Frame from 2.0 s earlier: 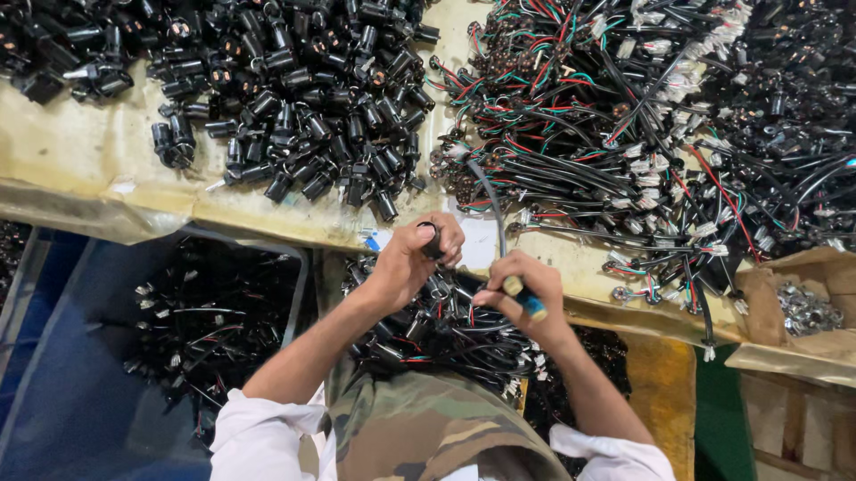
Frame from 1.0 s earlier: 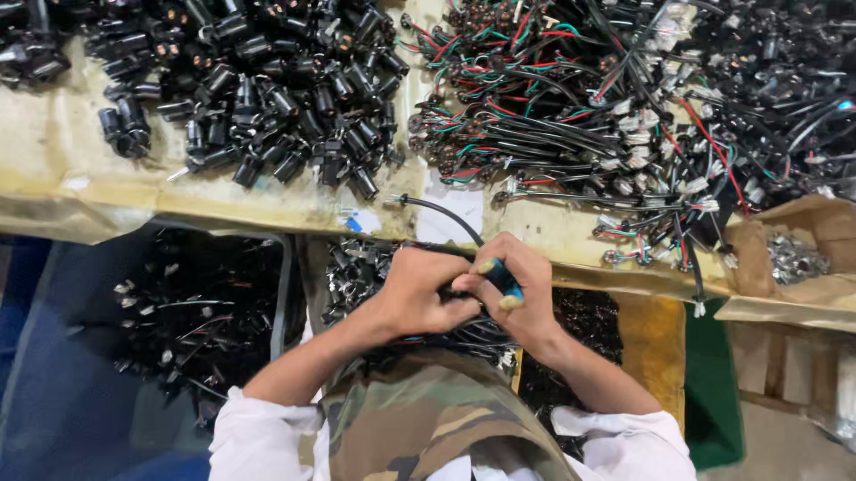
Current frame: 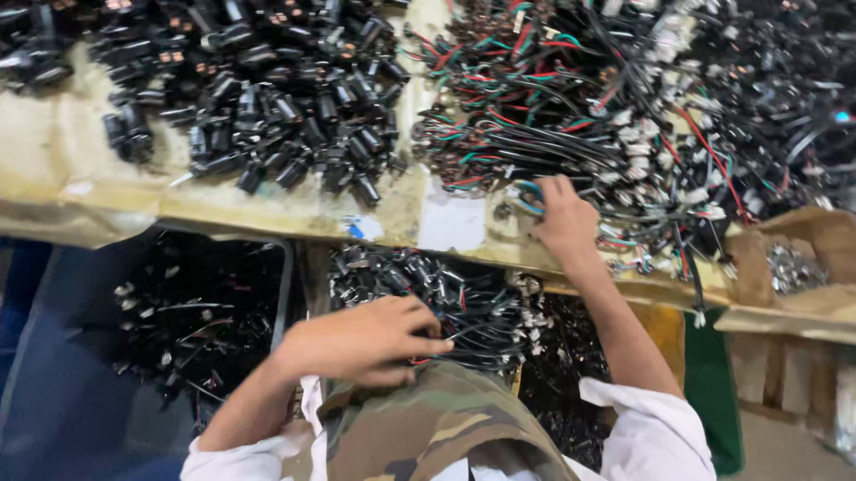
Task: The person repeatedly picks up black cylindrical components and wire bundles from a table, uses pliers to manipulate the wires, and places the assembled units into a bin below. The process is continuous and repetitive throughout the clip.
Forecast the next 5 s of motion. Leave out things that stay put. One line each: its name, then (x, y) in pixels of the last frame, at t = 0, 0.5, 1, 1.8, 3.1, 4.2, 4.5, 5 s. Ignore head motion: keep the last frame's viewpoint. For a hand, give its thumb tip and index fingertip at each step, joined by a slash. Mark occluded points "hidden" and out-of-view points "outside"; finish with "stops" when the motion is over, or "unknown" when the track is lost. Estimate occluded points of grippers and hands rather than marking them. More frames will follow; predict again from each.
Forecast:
blue-handled pliers: (527, 198) (475, 224) (470, 235) (571, 331) (515, 157) (462, 236) (437, 236) (498, 234)
black cylindrical switch: hidden (378, 178) (422, 247) (452, 303) hidden hidden hidden hidden
black cylindrical switch: hidden hidden hidden hidden hidden (360, 160) (401, 209) (425, 259)
black-sleeved wire harness: (550, 215) (544, 217) (539, 221) (488, 304) (475, 385) hidden hidden hidden
black-sleeved wire harness: hidden hidden hidden hidden hidden (556, 184) (513, 190) (532, 188)
left hand: (402, 368)/(446, 345) (390, 199)/(385, 164) (452, 274)/(443, 250) (468, 325)/(468, 302) (430, 375)/(463, 369) (364, 175)/(360, 144) (409, 231)/(401, 197) (443, 287)/(447, 258)
right hand: (541, 213)/(537, 187) (459, 233)/(469, 228) (472, 252)/(477, 222) (548, 292)/(533, 278) (498, 151)/(519, 142) (452, 244)/(462, 222) (444, 252)/(446, 223) (472, 246)/(482, 238)

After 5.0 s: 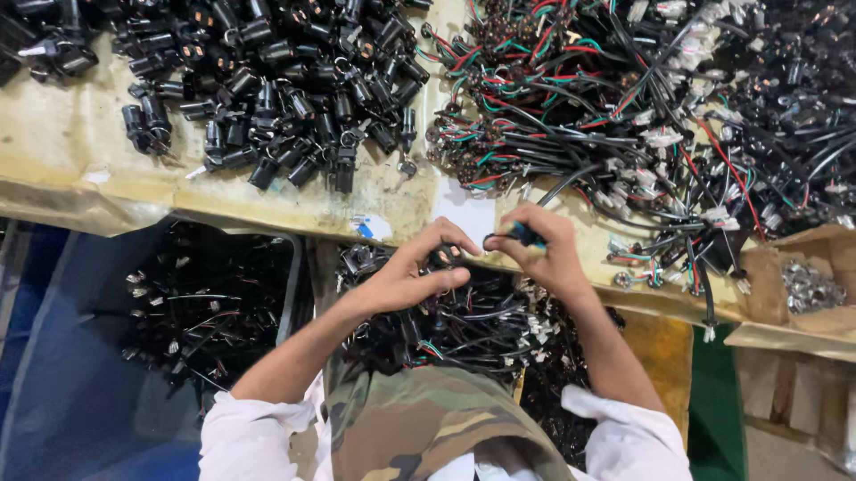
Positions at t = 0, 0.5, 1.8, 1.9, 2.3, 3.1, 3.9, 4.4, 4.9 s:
blue-handled pliers: (522, 234) (490, 281) (460, 233) (470, 224) (476, 237) (496, 272) (647, 258) (544, 184) (635, 79)
black cylindrical switch: (448, 255) (449, 291) hidden hidden hidden hidden hidden hidden hidden
black cylindrical switch: hidden hidden hidden hidden (433, 182) (449, 281) (438, 357) hidden hidden
black-sleeved wire harness: (559, 188) (479, 217) hidden hidden hidden hidden hidden hidden hidden
black-sleeved wire harness: hidden hidden (519, 189) (525, 186) (524, 185) (481, 214) (506, 321) hidden hidden
left hand: (465, 284)/(471, 255) (468, 319)/(464, 300) (420, 97)/(399, 85) (422, 103)/(407, 83) (443, 200)/(433, 164) (469, 311)/(464, 289) (458, 387)/(472, 368) (425, 300)/(452, 268) (415, 110)/(433, 91)
right hand: (494, 245)/(505, 237) (457, 291)/(464, 271) (455, 244)/(469, 227) (460, 238)/(470, 219) (465, 247)/(474, 224) (469, 289)/(482, 271) (645, 271)/(595, 282) (530, 192)/(536, 175) (577, 76)/(598, 76)

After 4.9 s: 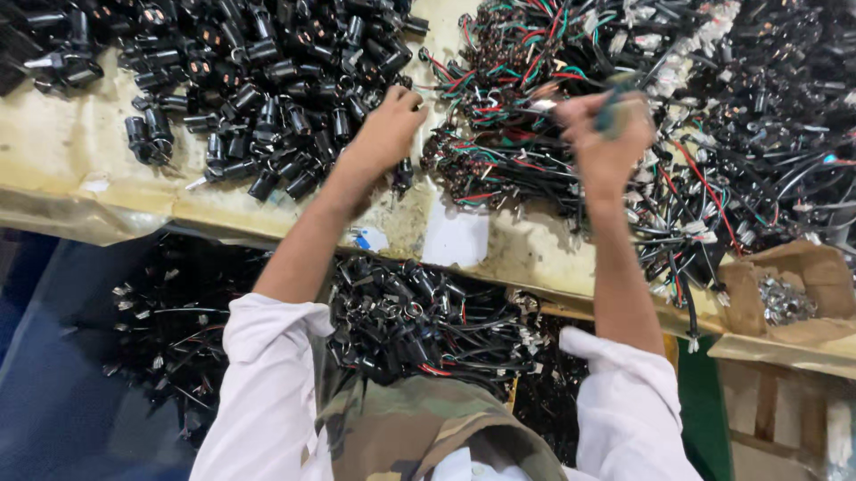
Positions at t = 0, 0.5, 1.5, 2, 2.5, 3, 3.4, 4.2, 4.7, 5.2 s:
blue-handled pliers: (613, 110) (448, 246) (504, 313) (607, 348) (581, 180) (771, 172) (456, 245) (480, 249) (484, 302) (577, 310)
black cylindrical switch: hidden (407, 123) (449, 313) (484, 360) (424, 384) hidden hidden hidden hidden hidden
black cylindrical switch: hidden hidden hidden hidden hidden hidden (405, 221) (438, 280) (440, 318) (477, 357)
black-sleeved wire harness: (562, 104) (528, 219) (463, 206) (500, 283) (492, 375) hidden hidden hidden hidden hidden
black-sleeved wire harness: hidden hidden hidden hidden hidden (572, 151) (505, 168) (505, 176) (433, 227) (481, 273)
left hand: (407, 133)/(425, 116) (436, 139)/(410, 109) (468, 344)/(469, 319) (493, 378)/(485, 353) (430, 407)/(459, 395) (416, 185)/(391, 165) (411, 239)/(413, 211) (450, 296)/(456, 279) (459, 344)/(460, 328) (486, 373)/(471, 353)
right hand: (560, 106)/(580, 106) (445, 263)/(449, 236) (483, 333)/(482, 306) (660, 381)/(580, 358) (533, 179)/(548, 188) (744, 161)/(706, 174) (466, 259)/(462, 233) (479, 256)/(482, 240) (450, 318)/(455, 300) (630, 339)/(553, 335)

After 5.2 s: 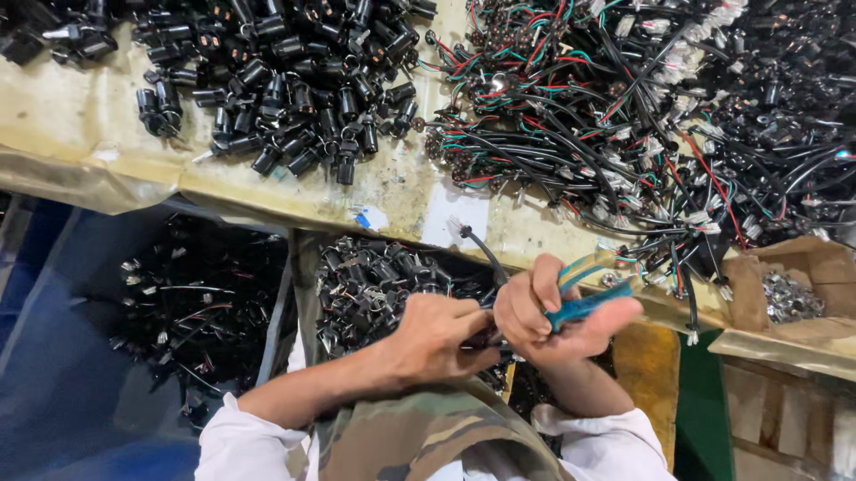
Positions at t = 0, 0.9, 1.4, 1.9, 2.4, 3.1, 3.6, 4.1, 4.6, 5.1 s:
blue-handled pliers: (583, 293) (456, 238) (443, 229) (577, 211) (486, 253) (502, 285) (503, 214) (584, 142) (776, 109) (661, 247)
black cylindrical switch: hidden (376, 146) (414, 165) (422, 215) (439, 265) (404, 234) (426, 312) hidden hidden hidden
black-sleeved wire harness: hidden (539, 217) (531, 218) (533, 189) (448, 192) (454, 261) (505, 277) (477, 353) hidden hidden
bunch of wire harnesses: hidden hidden hidden hidden hidden (656, 252) (656, 252) (656, 252) (656, 252) (640, 268)
left hand: (487, 354)/(473, 334) (400, 139)/(391, 139) (424, 178)/(415, 147) (439, 233)/(445, 207) (460, 280)/(459, 258) (429, 238)/(432, 219) (455, 330)/(478, 315) (416, 365)/(456, 336) (416, 373)/(454, 333) (414, 374)/(455, 337)
right hand: (636, 323)/(557, 318) (453, 216)/(451, 203) (443, 234)/(451, 220) (510, 201)/(523, 191) (446, 256)/(468, 246) (469, 281)/(500, 271) (500, 207)/(510, 191) (580, 150)/(594, 138) (743, 82)/(753, 99) (653, 237)/(666, 248)

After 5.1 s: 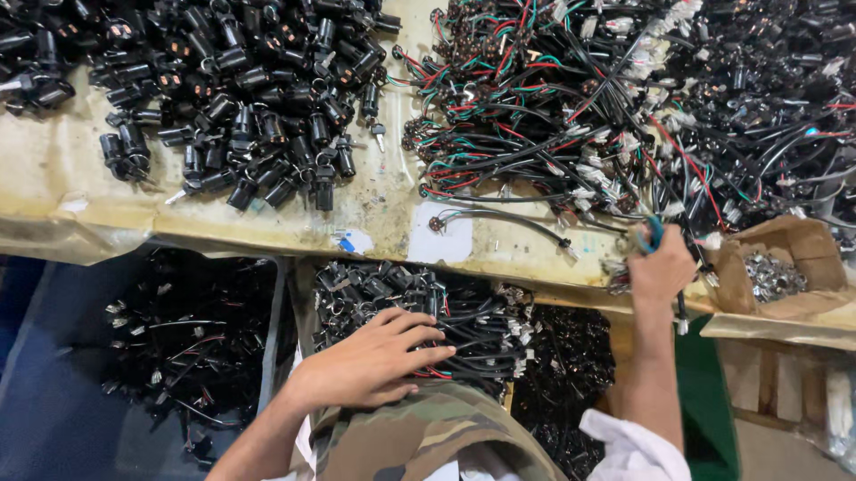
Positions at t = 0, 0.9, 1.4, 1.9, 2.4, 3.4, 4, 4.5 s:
blue-handled pliers: (647, 237) (715, 190) (431, 234) (451, 232) (458, 242) (577, 293) (439, 202) (432, 231)
black cylindrical switch: hidden hidden hidden (391, 193) (410, 249) (474, 358) hidden hidden
black-sleeved wire harness: (506, 216) (506, 216) (506, 216) (521, 221) (520, 226) (428, 269) (426, 357) hidden
bunch of wire harnesses: (629, 261) (679, 225) stops
left hand: (415, 393)/(451, 352) (391, 386)/(423, 339) (344, 181)/(302, 146) (402, 204)/(386, 185) (447, 268)/(425, 228) (489, 367)/(473, 343) (406, 366)/(430, 337) (379, 201)/(357, 186)
right hand: (639, 228)/(652, 237) (698, 197)/(716, 201) (448, 232)/(438, 216) (458, 250)/(460, 217) (452, 248)/(465, 235) (603, 298)/(547, 320) (432, 205)/(441, 197) (438, 248)/(439, 227)

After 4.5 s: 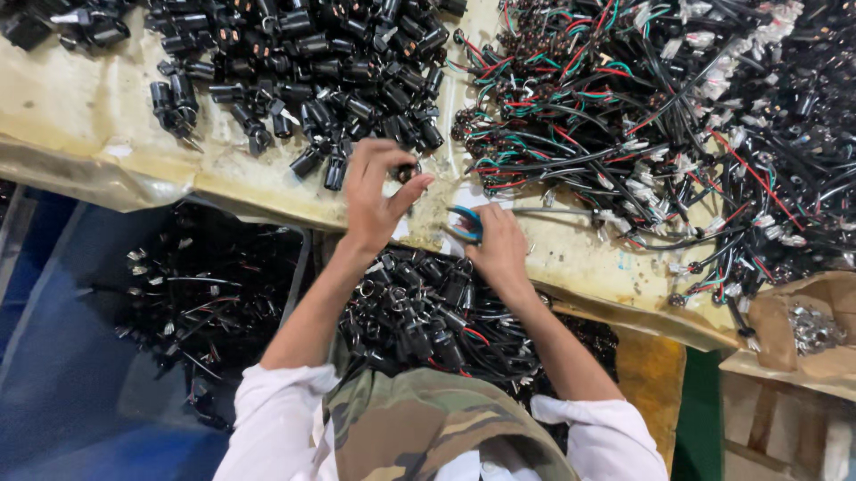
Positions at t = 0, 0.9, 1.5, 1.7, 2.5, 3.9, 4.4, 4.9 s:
blue-handled pliers: (465, 224) (609, 342) (526, 168) (508, 186) (504, 240) (623, 328) (569, 140) (481, 239)
black cylindrical switch: (404, 170) (466, 310) (440, 361) hidden hidden hidden hidden hidden
black cylindrical switch: hidden hidden hidden hidden (455, 191) (495, 349) hidden hidden
black-sleeved wire harness: (542, 210) (487, 233) (507, 381) hidden hidden hidden hidden hidden
black-sleeved wire harness: hidden hidden hidden (566, 184) (563, 171) (529, 262) hidden hidden
left hand: (426, 187)/(407, 168) (491, 324)/(489, 303) (422, 384)/(464, 361) (433, 305)/(463, 285) (472, 209)/(476, 189) (513, 363)/(498, 339) (430, 349)/(467, 318) (427, 156)/(417, 133)
right hand: (468, 243)/(473, 222) (590, 353)/(569, 322) (493, 187)/(514, 173) (473, 197)/(484, 178) (485, 249)/(499, 233) (623, 321)/(579, 332) (555, 140)/(565, 131) (470, 245)/(485, 231)

